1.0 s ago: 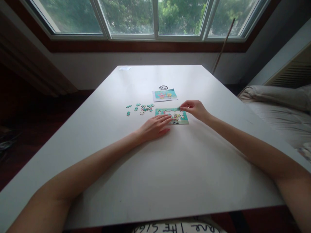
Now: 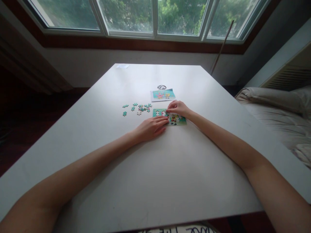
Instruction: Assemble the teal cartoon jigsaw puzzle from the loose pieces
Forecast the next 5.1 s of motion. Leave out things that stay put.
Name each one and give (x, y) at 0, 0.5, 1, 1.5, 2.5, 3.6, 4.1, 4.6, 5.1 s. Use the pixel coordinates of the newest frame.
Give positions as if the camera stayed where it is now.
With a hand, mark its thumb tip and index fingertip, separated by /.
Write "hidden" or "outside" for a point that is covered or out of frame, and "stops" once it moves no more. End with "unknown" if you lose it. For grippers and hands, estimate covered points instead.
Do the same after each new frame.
yellow and teal jigsaw piece: hidden hidden hidden hidden (139, 112) (143, 108) (152, 111) stops
left hand: (166, 128)/(170, 123) (166, 128)/(170, 123) (165, 128)/(170, 124) (161, 127)/(167, 123) (140, 113)/(140, 112) (142, 109)/(144, 108) (154, 111)/(150, 111) stops
right hand: (166, 111)/(168, 111) (171, 99)/(171, 104) (166, 112)/(168, 106) (169, 102)/(170, 106) (169, 103)/(170, 108) (170, 102)/(171, 107) stops

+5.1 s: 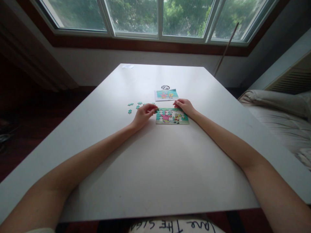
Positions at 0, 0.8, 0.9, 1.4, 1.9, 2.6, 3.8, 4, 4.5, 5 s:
yellow and teal jigsaw piece: (157, 109) (158, 112) (158, 112) (161, 112) (173, 113) (180, 117) stops
left hand: (156, 110)/(157, 109) (158, 111)/(158, 110) (158, 111)/(158, 110) (161, 114)/(159, 113) (162, 116)/(161, 117) stops
right hand: (175, 101)/(174, 105) (173, 103)/(173, 105) (169, 105)/(170, 108) (161, 112)/(163, 113) (173, 114)/(175, 113) (181, 118)/(182, 117) (179, 119)/(180, 118) stops

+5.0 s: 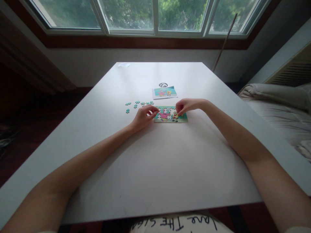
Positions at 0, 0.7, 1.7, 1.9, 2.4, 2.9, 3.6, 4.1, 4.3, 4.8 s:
left hand: (159, 112)/(159, 113) (156, 110)/(157, 111) (143, 112)/(147, 102) (143, 111)/(148, 104) (142, 107)/(144, 102) (147, 110)/(149, 104) stops
right hand: (178, 117)/(179, 114) (180, 120)/(180, 114) (177, 95)/(185, 99) (179, 94)/(185, 99) stops

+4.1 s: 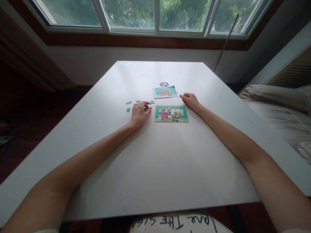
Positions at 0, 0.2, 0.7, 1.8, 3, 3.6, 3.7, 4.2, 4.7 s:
pink and teal jigsaw piece: (150, 107) (150, 107) (150, 107) (152, 108) (156, 107) (159, 108) (164, 106) (167, 109) (166, 110)
left hand: (149, 109)/(150, 105) (149, 109)/(150, 105) (149, 109)/(151, 105) (149, 110)/(154, 105) (157, 110)/(157, 106) (158, 110)/(158, 108) (157, 110)/(160, 110) (161, 120)/(167, 121) (162, 120)/(167, 120)
right hand: (179, 95)/(184, 101) (179, 96)/(183, 102) (179, 95)/(183, 101) (179, 96)/(184, 102) (166, 103)/(169, 104) (164, 109)/(160, 107) (167, 106)/(161, 104) (169, 106)/(166, 105) (168, 106)/(165, 106)

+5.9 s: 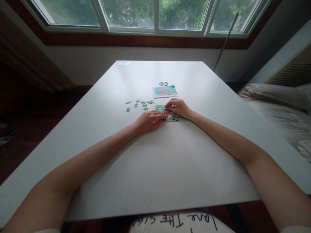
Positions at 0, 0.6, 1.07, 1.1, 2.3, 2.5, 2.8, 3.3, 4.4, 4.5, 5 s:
left hand: (161, 120)/(167, 120) (161, 120)/(167, 120) (161, 119)/(167, 120) (161, 119)/(167, 120) (161, 119)/(167, 120) (159, 114)/(163, 114) (154, 109)/(156, 103) (150, 109)/(150, 103) (150, 110)/(152, 103) stops
right hand: (167, 108)/(166, 108) (167, 108)/(167, 109) (167, 109)/(167, 110) (167, 109)/(167, 110) (167, 109)/(167, 110) (167, 109)/(167, 110) (168, 109)/(166, 110) (168, 109)/(166, 110) (180, 94)/(178, 96) stops

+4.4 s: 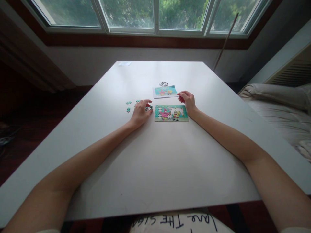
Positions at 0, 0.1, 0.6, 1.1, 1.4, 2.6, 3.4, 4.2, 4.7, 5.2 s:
teal patterned jigsaw piece: (151, 107) (151, 107) (152, 107) (153, 107) (155, 108) (162, 112) (169, 115) stops
left hand: (151, 110)/(152, 103) (151, 110)/(152, 104) (150, 110)/(153, 104) (152, 108)/(154, 108) (156, 108)/(153, 107) (162, 113)/(160, 112) (163, 123)/(168, 124) stops
right hand: (180, 94)/(178, 96) (180, 94)/(178, 96) (179, 95)/(178, 96) (179, 95)/(177, 97) (179, 95)/(177, 97) (164, 115)/(165, 115) (170, 115)/(171, 115) stops

